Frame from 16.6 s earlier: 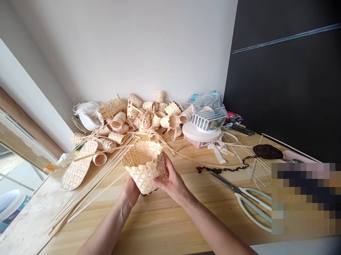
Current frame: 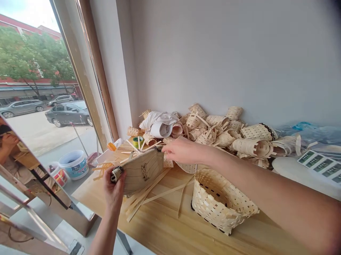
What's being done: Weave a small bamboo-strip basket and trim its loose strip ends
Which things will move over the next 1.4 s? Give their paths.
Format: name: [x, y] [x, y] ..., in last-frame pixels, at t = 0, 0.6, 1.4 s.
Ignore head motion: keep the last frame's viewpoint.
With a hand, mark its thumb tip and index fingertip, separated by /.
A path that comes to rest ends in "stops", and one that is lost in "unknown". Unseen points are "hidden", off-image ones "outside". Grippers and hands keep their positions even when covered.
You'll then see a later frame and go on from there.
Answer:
left hand: [123, 172]/[117, 171] [134, 183]/[141, 169] [128, 145]/[128, 153]
right hand: [168, 158]/[167, 159] [146, 183]/[150, 189] [147, 176]/[136, 163]

